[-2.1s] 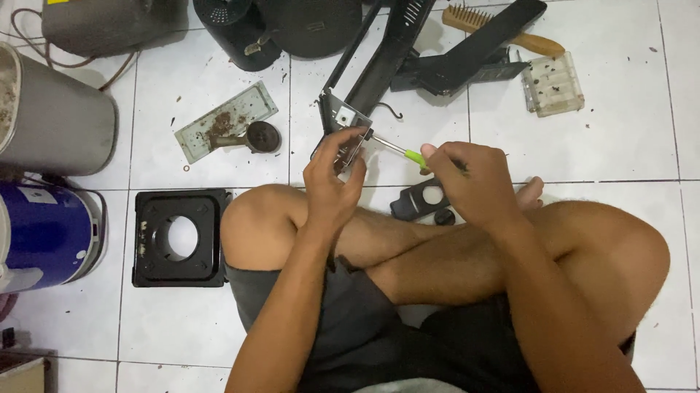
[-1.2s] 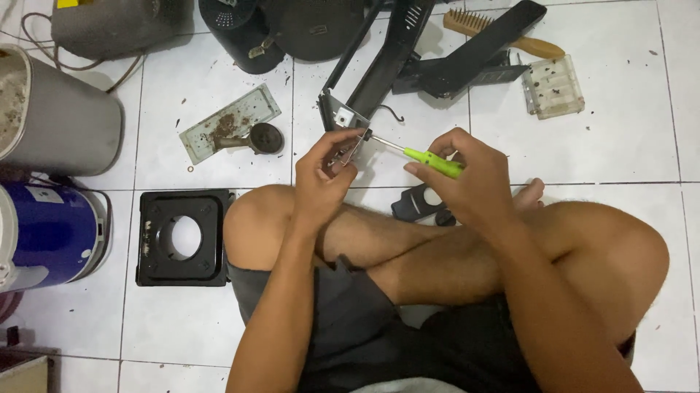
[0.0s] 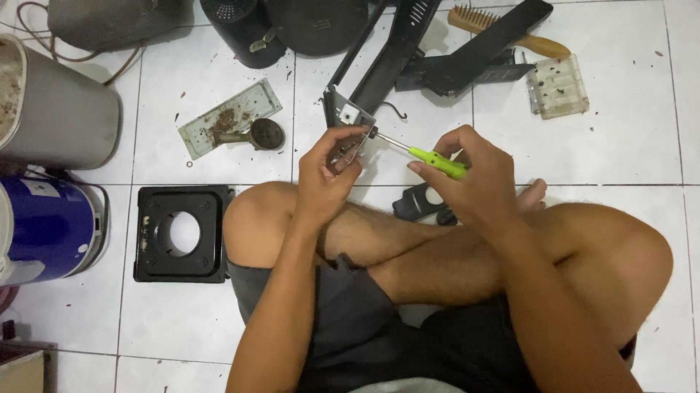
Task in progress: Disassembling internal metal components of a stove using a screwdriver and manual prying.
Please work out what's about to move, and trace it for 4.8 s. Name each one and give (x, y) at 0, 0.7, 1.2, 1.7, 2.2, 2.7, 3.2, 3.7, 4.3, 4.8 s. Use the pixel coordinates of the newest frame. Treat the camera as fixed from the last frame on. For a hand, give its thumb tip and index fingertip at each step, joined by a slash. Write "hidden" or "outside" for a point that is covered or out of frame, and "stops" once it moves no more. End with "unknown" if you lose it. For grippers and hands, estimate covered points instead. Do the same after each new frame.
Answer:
green-handled screwdriver: (423, 155) (422, 160) (421, 162) (420, 176) (426, 173) (436, 174) (493, 146) (468, 154) (468, 150) (462, 149)
small round black rubber foot: (373, 132) (373, 132) (373, 132) (373, 132) (373, 132) (373, 132) (373, 132) (416, 148) (459, 164) (427, 149)
left hand: (361, 163)/(365, 130) (360, 164)/(366, 132) (358, 165)/(364, 131) (358, 166)/(362, 133) (365, 176)/(343, 150) (396, 186)/(388, 167) (422, 170)/(422, 167) (424, 169)/(425, 165) (421, 169)/(421, 165) (421, 156)/(423, 151)
right hand: (416, 169)/(439, 155) (421, 158)/(432, 167) (423, 165)/(430, 170) (422, 180)/(428, 176) (430, 175)/(425, 172) (445, 169)/(439, 178) (488, 153)/(484, 157) (474, 175)/(478, 165) (466, 167)/(469, 150) (437, 150)/(430, 150)

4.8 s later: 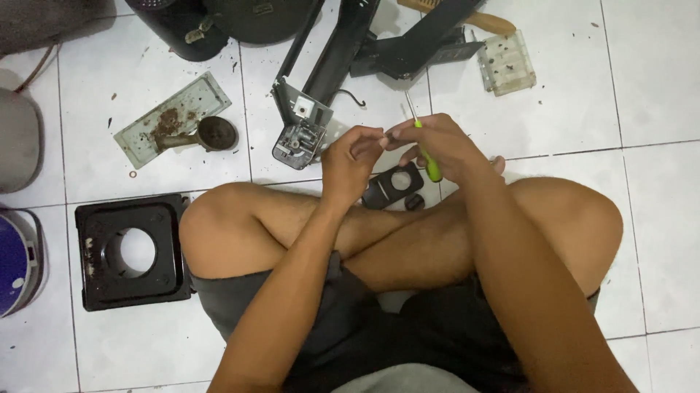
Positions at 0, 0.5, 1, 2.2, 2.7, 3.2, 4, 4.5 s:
green-handled screwdriver: (421, 133) (411, 132) (413, 134) (408, 130) (407, 131) (405, 134) (483, 93) (480, 99)
small round black rubber foot: (386, 136) (381, 136) (380, 141) (374, 139) (376, 141) (380, 141) (446, 119) (473, 110)
left hand: (382, 143)/(384, 138) (381, 141)/(381, 137) (380, 147)/(378, 137) (371, 141)/(374, 134) (371, 143)/(372, 136) (373, 141)/(375, 138) (384, 151)/(388, 151) (380, 155)/(383, 154)
right hand: (397, 136)/(390, 136) (384, 139)/(381, 134) (383, 139)/(383, 137) (383, 142)/(383, 135) (390, 145)/(382, 139) (391, 148)/(389, 136) (479, 115)/(473, 106) (482, 117)/(474, 113)

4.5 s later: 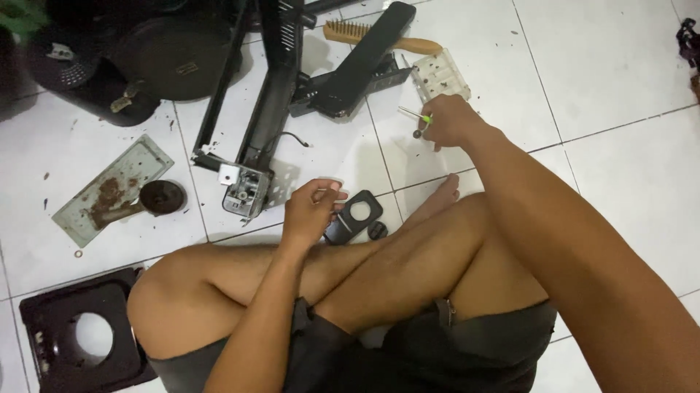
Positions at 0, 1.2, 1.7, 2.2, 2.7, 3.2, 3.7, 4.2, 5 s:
green-handled screwdriver: (425, 119) (321, 180) (321, 186) (338, 166) (355, 150) (379, 136) (388, 134) (399, 119) (371, 172)
black metal stove frame with silver bracket: (256, 100) (270, 109) (278, 115) (283, 111) (285, 114) (294, 111) (282, 112) (288, 110) (278, 115)
small round black rubber foot: (417, 134) (404, 147) (404, 147) (404, 147) hidden hidden hidden hidden hidden
left hand: (336, 189)/(339, 187) (280, 218)/(234, 170) (266, 183)/(262, 157) (271, 189)/(265, 179) (265, 160)/(269, 175) (265, 168)/(268, 181) (254, 160)/(258, 175) (220, 158)/(251, 171) (277, 203)/(272, 197)
right hand: (431, 136)/(423, 133) (318, 186)/(320, 190) (291, 201)/(291, 166) (323, 170)/(327, 193) (339, 152)/(356, 183) (360, 143)/(377, 174) (366, 142)/(353, 134) (376, 108)/(370, 113) (342, 131)/(346, 136)

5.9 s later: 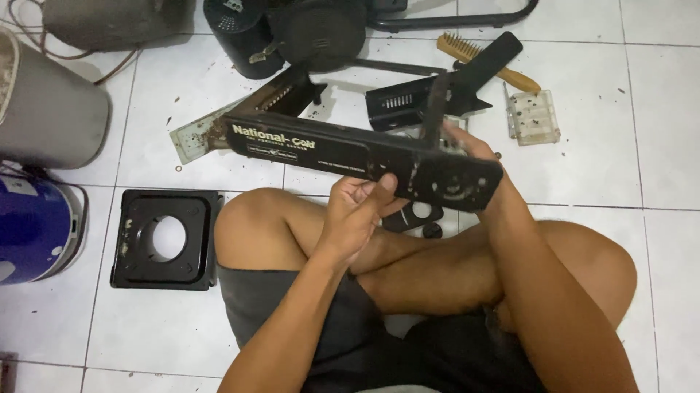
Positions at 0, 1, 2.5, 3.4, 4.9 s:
green-handled screwdriver: hidden (475, 140) (504, 138) (488, 146) (445, 189)
black metal stove frame with silver bracket: (366, 136) (350, 105) (345, 108) (372, 90) (415, 111)
long black rounded side panel: (477, 74) (477, 74) (507, 117) (492, 97) (492, 97)
left hand: (391, 181)/(395, 170) (386, 81)/(394, 96) (441, 112)/(413, 102) (465, 174)/(442, 145) (399, 171)/(387, 133)
right hand: (443, 140)/(428, 131) (458, 138)/(458, 137) (496, 141)/(489, 149) (479, 148)/(475, 146) (425, 154)/(429, 163)

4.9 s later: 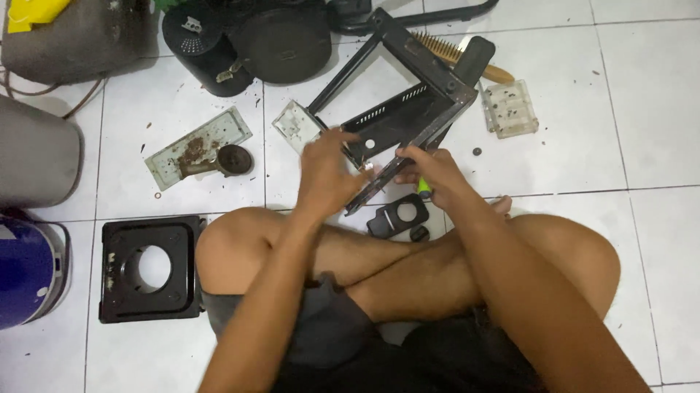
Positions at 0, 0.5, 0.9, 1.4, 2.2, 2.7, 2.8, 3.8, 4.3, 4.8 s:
green-handled screwdriver: (423, 184) (423, 180) (430, 178) (425, 176) (424, 169) (433, 151) (433, 152) (419, 164) stops
black metal stove frame with silver bracket: (385, 109) (375, 110) (379, 104) (381, 104) (364, 113) (363, 111) (364, 110) (361, 120) stops
left hand: (372, 173)/(355, 136) (362, 158)/(342, 181) (378, 168)/(352, 177) (372, 168)/(350, 176) (375, 179)/(367, 189) (371, 175)/(363, 186) (368, 172)/(364, 186) (382, 168)/(361, 186) stops
right hand: (398, 152)/(406, 160) (395, 147)/(406, 156) (409, 147)/(414, 153) (410, 149)/(417, 155) (405, 139)/(419, 140) (428, 159)/(431, 147) (430, 157)/(430, 151) (409, 159)/(430, 156) (403, 161)/(428, 150) (403, 160)/(428, 151)

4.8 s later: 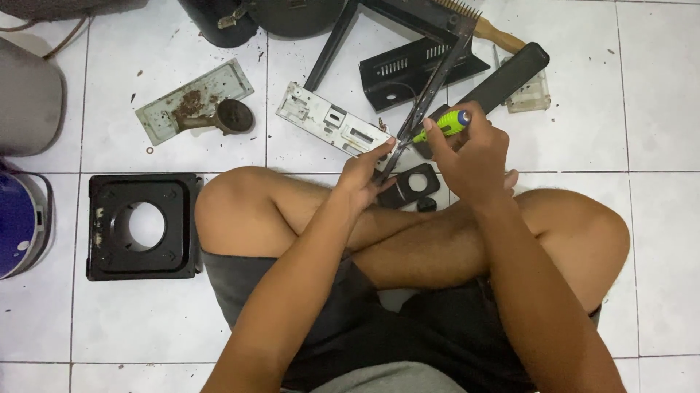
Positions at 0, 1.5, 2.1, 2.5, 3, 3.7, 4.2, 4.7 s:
green-handled screwdriver: (440, 128) (401, 133) (399, 135) (398, 136) (396, 138) (402, 139) hidden hidden
left hand: (399, 134)/(369, 153) (394, 133)/(379, 152) (392, 137)/(383, 152) (394, 132)/(377, 152) (394, 132)/(383, 152) (394, 133)/(374, 154) (395, 129)/(374, 153) (394, 136)/(379, 151)
right hand: (427, 123)/(454, 115) (395, 130)/(407, 120) (403, 131)/(397, 119) (405, 123)/(417, 105) (395, 136)/(388, 109) (407, 131)/(397, 104) (394, 128)/(396, 107) (406, 124)/(409, 100)

